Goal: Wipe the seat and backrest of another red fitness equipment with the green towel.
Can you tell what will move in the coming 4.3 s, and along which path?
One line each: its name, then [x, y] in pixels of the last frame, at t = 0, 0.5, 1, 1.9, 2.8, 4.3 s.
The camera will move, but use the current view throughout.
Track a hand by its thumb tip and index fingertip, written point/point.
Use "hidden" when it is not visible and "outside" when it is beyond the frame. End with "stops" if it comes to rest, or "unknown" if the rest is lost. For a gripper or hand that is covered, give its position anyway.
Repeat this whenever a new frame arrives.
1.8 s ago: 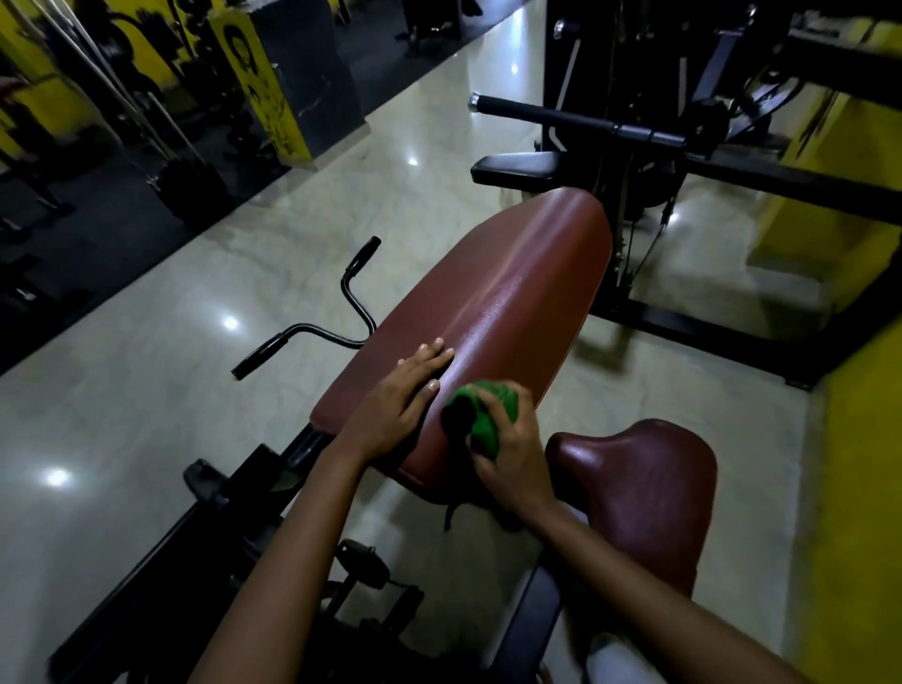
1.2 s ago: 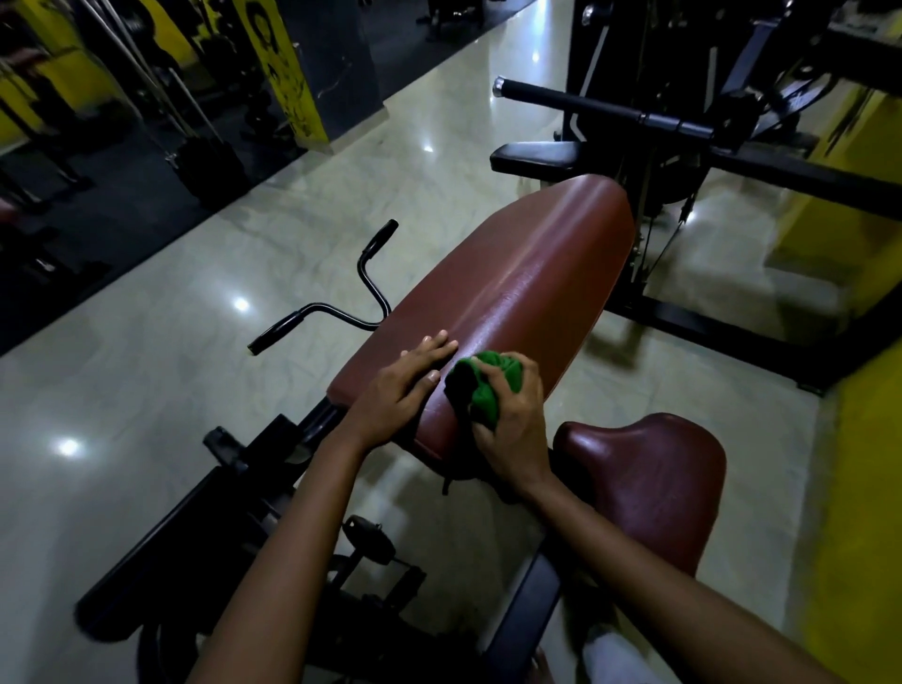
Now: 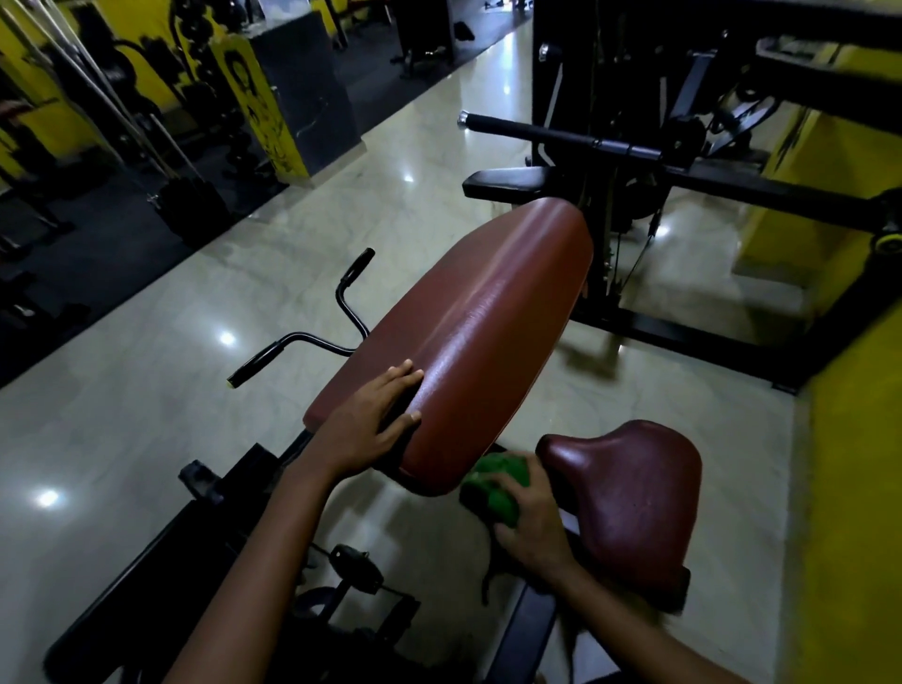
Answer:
green towel with black trim: [496, 487] [525, 434] [551, 385] [584, 317] [576, 198] [618, 449]
left hand: [421, 415]/[421, 371] [473, 365]/[470, 324] [528, 292]/[515, 258] [556, 249]/[547, 217] [563, 238]/[548, 212] [564, 458]/[549, 447]

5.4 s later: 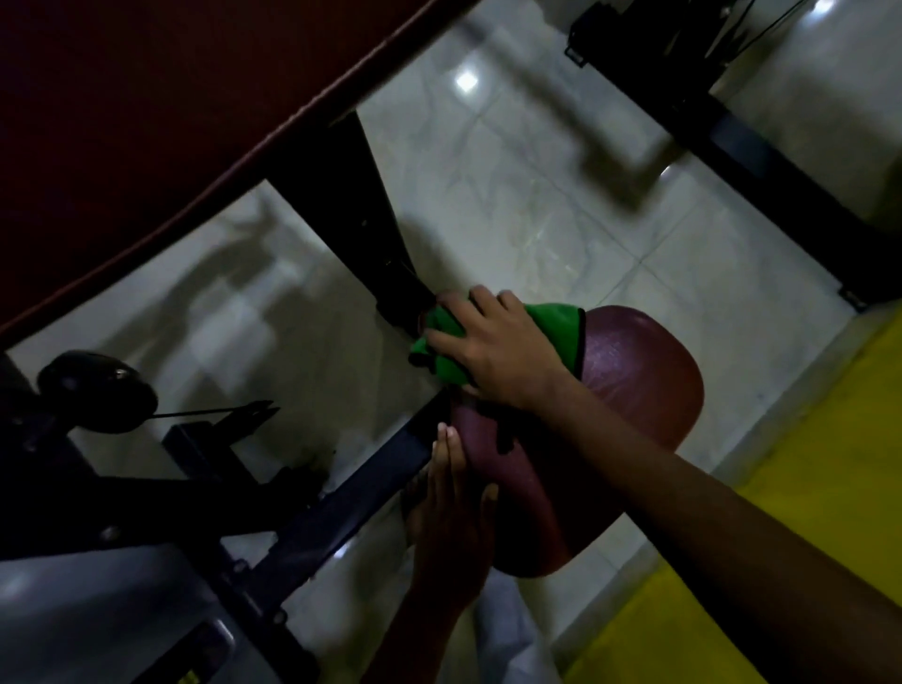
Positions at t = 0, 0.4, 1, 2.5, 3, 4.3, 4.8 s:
green towel with black trim: [496, 343] [551, 400] [629, 356] [574, 513] [547, 475] [547, 555] [612, 473]
left hand: [491, 478]/[452, 426] [490, 480]/[452, 426] [511, 351]/[512, 307] [523, 351]/[554, 317] [513, 347]/[545, 319] [513, 353]/[538, 322] [604, 402]/[625, 367]
right hand: [456, 381]/[440, 341] [505, 438]/[480, 405] [582, 353]/[596, 312] [528, 476]/[521, 447] [494, 459]/[493, 428] [486, 558]/[469, 536] [557, 489]/[625, 456]

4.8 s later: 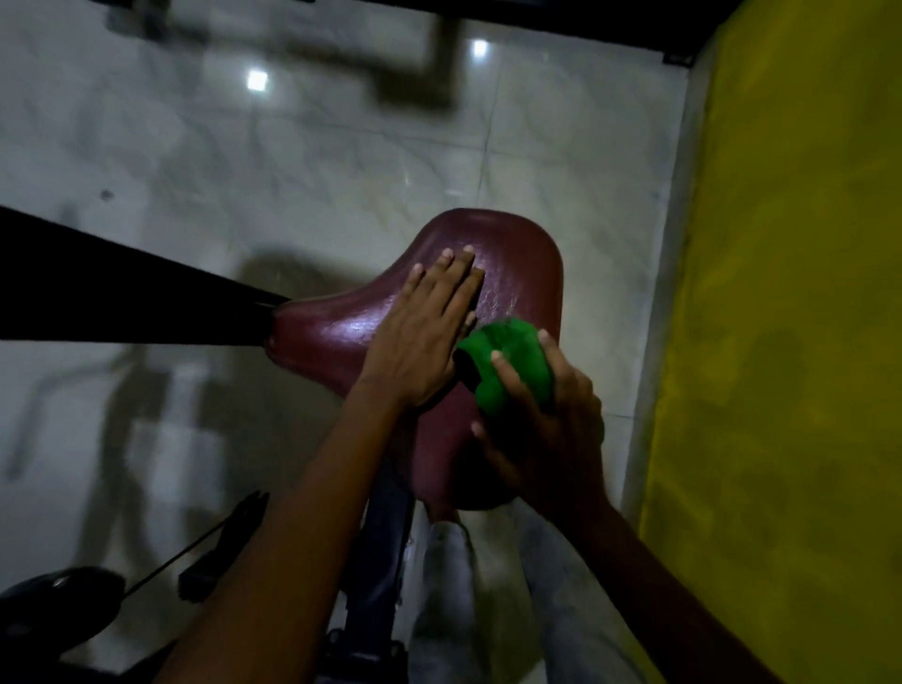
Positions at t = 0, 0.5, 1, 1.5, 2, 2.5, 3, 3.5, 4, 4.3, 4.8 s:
green towel with black trim: [507, 369] [573, 381] [573, 373] [579, 269] [518, 206] [438, 204] [360, 256] [302, 279] [274, 279] [241, 315] [279, 364]
left hand: [467, 312]/[470, 267] [482, 302]/[479, 249] [480, 302]/[477, 247] [479, 302]/[476, 251] [480, 302]/[475, 248] [484, 307]/[458, 270] [442, 312]/[377, 309] [402, 344]/[338, 386] [400, 347]/[338, 394] [400, 349]/[338, 397] [408, 375]/[401, 438]
right hand: [474, 414]/[506, 348] [560, 342]/[575, 325] [539, 354]/[565, 338] [547, 243]/[554, 236] [479, 210]/[472, 198] [409, 227]/[387, 226] [330, 291]/[316, 287] [269, 304]/[254, 294] [251, 332]/[251, 331] [282, 393]/[261, 388] [308, 392]/[303, 414]

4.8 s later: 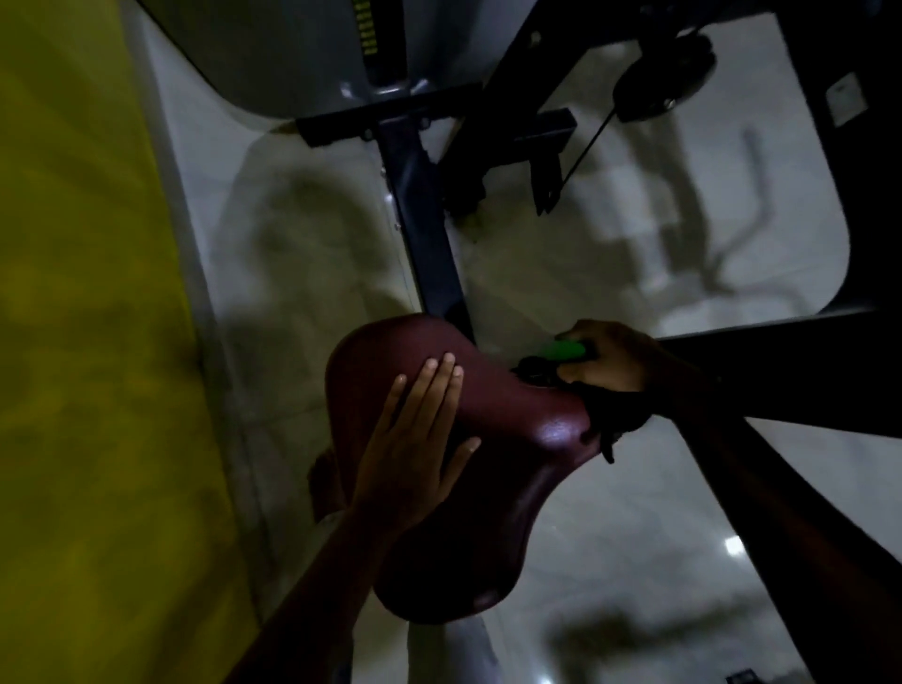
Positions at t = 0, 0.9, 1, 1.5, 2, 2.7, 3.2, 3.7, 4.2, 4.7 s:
green towel with black trim: [589, 384] [496, 326] [490, 324] [391, 304] [382, 309] [542, 371] [539, 426] [451, 445] [364, 465] [533, 463]
left hand: [474, 431]/[452, 369] [470, 425]/[431, 365] [470, 424]/[431, 365] [440, 462]/[415, 403] [437, 463]/[415, 405] [429, 461]/[425, 401] [395, 387]/[431, 363] unknown
right hand: [553, 371]/[547, 345] [467, 332]/[449, 316] [459, 325]/[441, 308] [349, 326]/[334, 310] [355, 324]/[340, 304] [517, 373]/[505, 362] [477, 448]/[504, 402] unknown

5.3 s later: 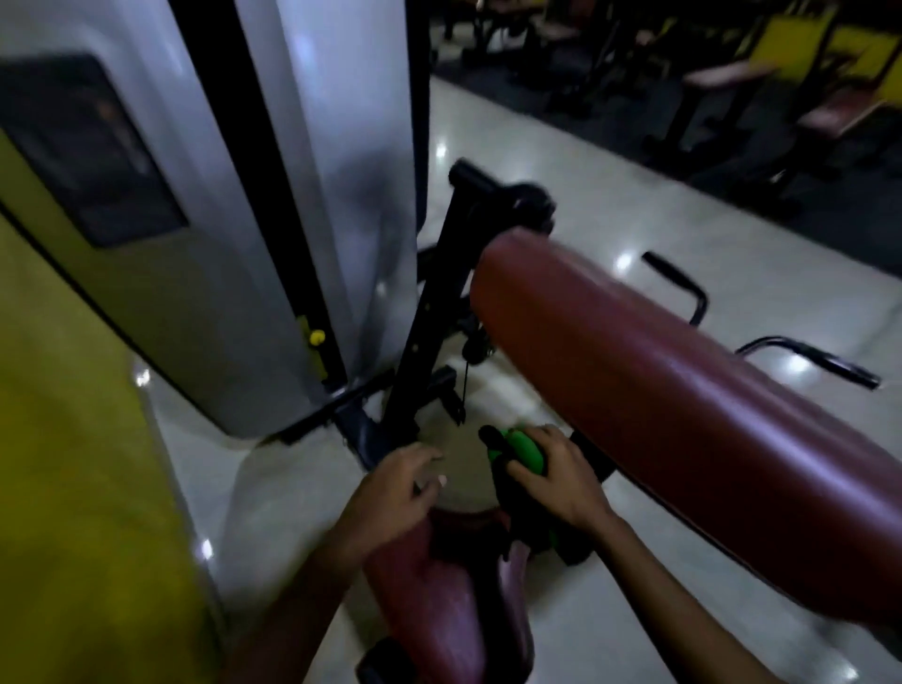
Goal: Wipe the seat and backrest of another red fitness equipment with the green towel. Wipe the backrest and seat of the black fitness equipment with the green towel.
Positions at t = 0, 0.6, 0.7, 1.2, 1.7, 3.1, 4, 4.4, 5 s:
green towel with black trim: [528, 487] [777, 290] [875, 256] outside outside outside outside outside outside
left hand: [447, 467]/[448, 442] [582, 262]/[591, 226] [644, 232]/[655, 197] outside outside outside outside outside outside
right hand: [502, 454]/[504, 428] [746, 213]/[763, 223] [835, 173]/[853, 183] outside outside outside outside outside outside

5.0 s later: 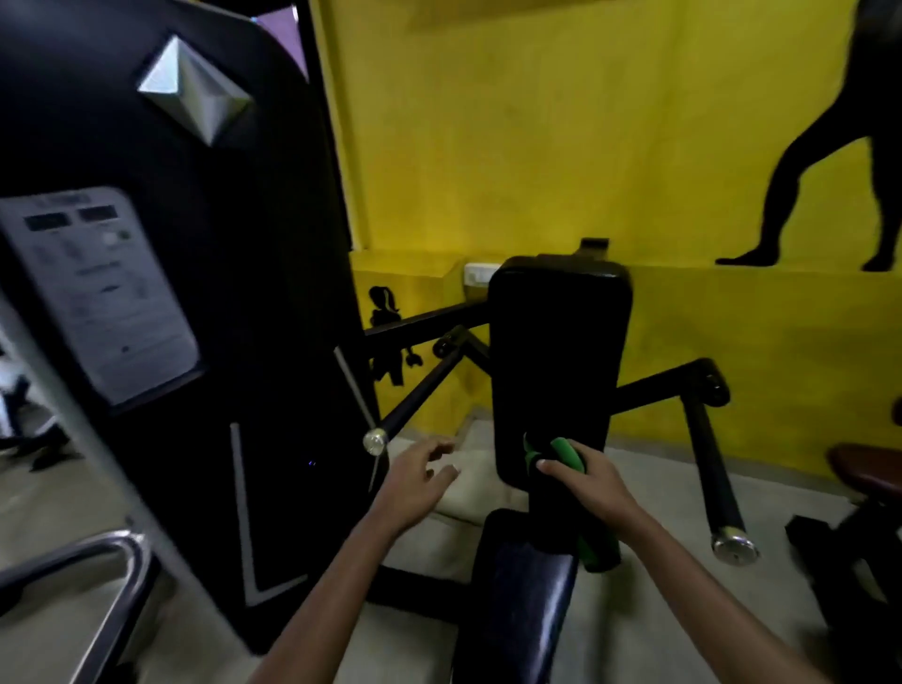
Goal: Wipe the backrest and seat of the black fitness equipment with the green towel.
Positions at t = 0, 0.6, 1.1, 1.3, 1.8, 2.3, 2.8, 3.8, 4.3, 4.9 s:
green towel with black trim: [568, 501] [618, 332] [557, 255] [576, 255] [588, 255] [640, 303] [580, 318] [553, 305] [529, 335] [524, 308]
left hand: [459, 463]/[457, 440] [505, 351]/[507, 323] [514, 304]/[497, 260] [514, 316]/[499, 265] [519, 292]/[513, 261] [561, 283]/[567, 257] [547, 262]/[575, 253] stops
right hand: [539, 459]/[545, 446] [592, 287]/[610, 273] [517, 254]/[527, 233] [545, 259]/[554, 242] [568, 257]/[580, 237] [631, 275]/[640, 276] [562, 320]/[571, 294] [524, 316]/[512, 304] [500, 337]/[493, 333] [502, 311]/[491, 299]

